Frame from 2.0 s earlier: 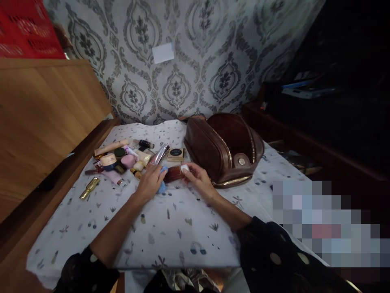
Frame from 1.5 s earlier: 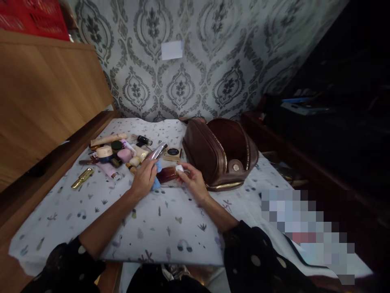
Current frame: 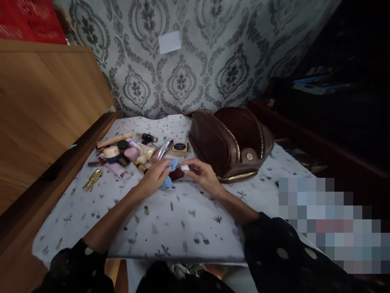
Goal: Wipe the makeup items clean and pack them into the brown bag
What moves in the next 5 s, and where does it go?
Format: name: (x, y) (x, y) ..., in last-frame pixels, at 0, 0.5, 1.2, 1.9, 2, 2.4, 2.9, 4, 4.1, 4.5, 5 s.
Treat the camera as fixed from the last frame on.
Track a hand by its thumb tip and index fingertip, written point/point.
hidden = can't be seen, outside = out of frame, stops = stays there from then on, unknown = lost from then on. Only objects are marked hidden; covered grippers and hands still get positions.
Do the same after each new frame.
dark red bottle with white cap: (177, 173) (174, 175) (176, 178) (175, 188) (176, 191) (178, 190) (185, 178) (227, 182) (241, 175) (283, 113) hidden
blue wiping cloth: (170, 173) (157, 182) (166, 183) (165, 180) (167, 185) (166, 187) (173, 178) (189, 163) (195, 158) (222, 140) (215, 143)
left hand: (171, 167)/(176, 166) (159, 175)/(160, 178) (169, 181)/(173, 178) (169, 174)/(174, 172) (175, 182)/(179, 171) (175, 196)/(174, 176) (184, 181)/(177, 169) (192, 146)/(189, 158) unknown
right hand: (183, 171)/(182, 167) (183, 169)/(182, 165) (183, 170)/(182, 168) (182, 178)/(179, 171) (182, 179)/(179, 171) (182, 179)/(179, 170) (185, 168)/(183, 163) (233, 164)/(225, 159) (256, 154)/(245, 151) (304, 90)/(302, 96) unknown

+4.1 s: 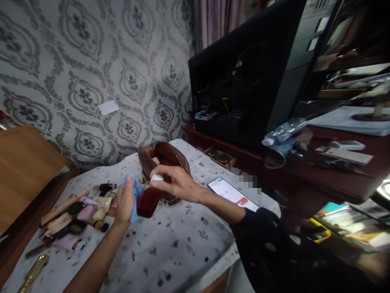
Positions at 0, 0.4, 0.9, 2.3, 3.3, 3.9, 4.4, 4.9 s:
dark red bottle with white cap: (149, 200) (168, 149) hidden hidden (161, 156) stops
blue wiping cloth: (133, 196) (150, 173) (148, 177) (148, 180) (148, 180) (148, 179) (146, 181) (139, 194)
right hand: (151, 183)/(152, 181) (169, 137)/(174, 138) unknown

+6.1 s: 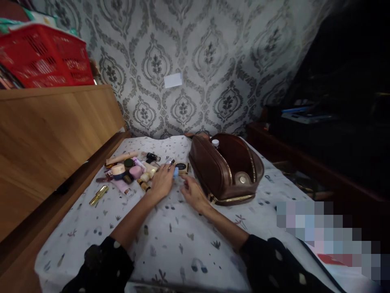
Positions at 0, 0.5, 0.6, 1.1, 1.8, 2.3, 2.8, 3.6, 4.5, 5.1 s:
blue wiping cloth: (175, 173) (185, 167) (183, 169) (150, 169) (146, 168) (146, 166) (142, 164) hidden (109, 191) (117, 183)
square gold compact with black center: (181, 167) (183, 177) (182, 178) (175, 181) stops
left hand: (170, 176)/(174, 169) (185, 170)/(183, 166) (182, 170)/(180, 167) (152, 158)/(156, 153) (156, 158)/(152, 156) (153, 156)/(149, 155) (143, 151)/(145, 153) (151, 170)/(154, 169) (120, 170)/(121, 164) (122, 165)/(129, 161)
right hand: (182, 188)/(180, 179) (187, 186)/(185, 176) (187, 187)/(185, 177) (184, 186)/(182, 171) (182, 188)/(181, 182) stops

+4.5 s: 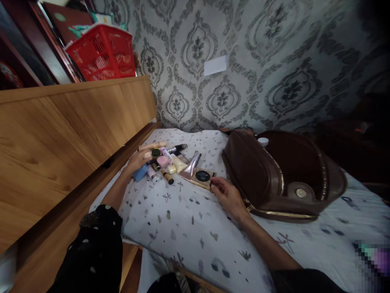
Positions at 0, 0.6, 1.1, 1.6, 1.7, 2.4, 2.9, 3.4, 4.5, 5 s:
blue wiping cloth: (140, 173) (146, 168) (148, 160) (144, 162) (143, 162) (138, 163) (130, 157) hidden (181, 204) (170, 191)
pink round jar: (163, 161) (163, 161) (163, 161) (171, 166) (172, 166) (171, 169) (171, 169) (171, 169) (200, 187) (204, 188)
small cream makeup sponge: (172, 168) (172, 168) (172, 168) (177, 175) (177, 176) (198, 196) (198, 190) (196, 192) hidden hidden
navy jar with peach lid: (148, 157) (148, 157) (148, 157) (148, 157) (148, 157) (140, 166) (137, 164) stops
small round pink blush compact: hidden hidden hidden hidden hidden hidden (142, 146) hidden (167, 157) (167, 157)
left hand: (151, 157)/(151, 151) (153, 152)/(159, 149) (155, 148)/(157, 149) unknown
right hand: (211, 185)/(208, 179) (211, 185)/(208, 180) (211, 185)/(208, 181) (211, 185)/(208, 180) (211, 185)/(208, 181) (198, 198)/(194, 189) (197, 195)/(193, 182) (194, 196)/(193, 186) (202, 187)/(199, 176) (208, 180)/(203, 181)

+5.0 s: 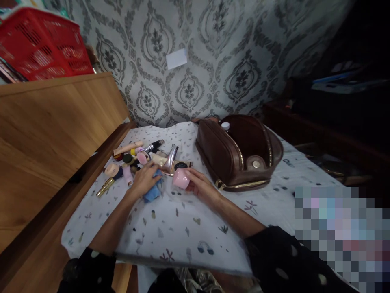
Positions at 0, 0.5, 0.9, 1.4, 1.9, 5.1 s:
blue wiping cloth: (153, 190) (153, 180) (175, 181) (175, 195) (174, 193) (172, 174)
left hand: (160, 174)/(161, 170) (152, 160)/(153, 160) (184, 186)/(186, 175) (176, 177)/(179, 173) (177, 181)/(177, 171) (183, 183)/(177, 169)
right hand: (184, 171)/(180, 173) (177, 185)/(177, 174) (180, 181)/(181, 178) (177, 189)/(180, 175) (177, 187)/(178, 174) (187, 187)/(187, 168)

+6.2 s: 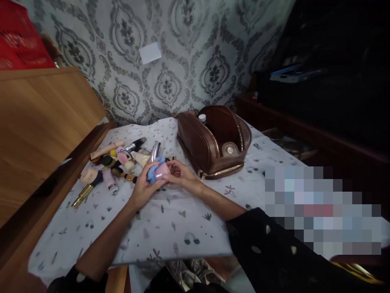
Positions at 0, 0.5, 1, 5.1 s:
blue wiping cloth: (154, 170) (154, 172) (159, 169) (193, 150)
left hand: (164, 179)/(159, 165) (165, 181)/(158, 163) (165, 179)/(160, 166) (194, 151)/(195, 135)
right hand: (161, 177)/(165, 167) (162, 173)/(163, 165) (164, 169)/(163, 171) (198, 118)/(200, 114)

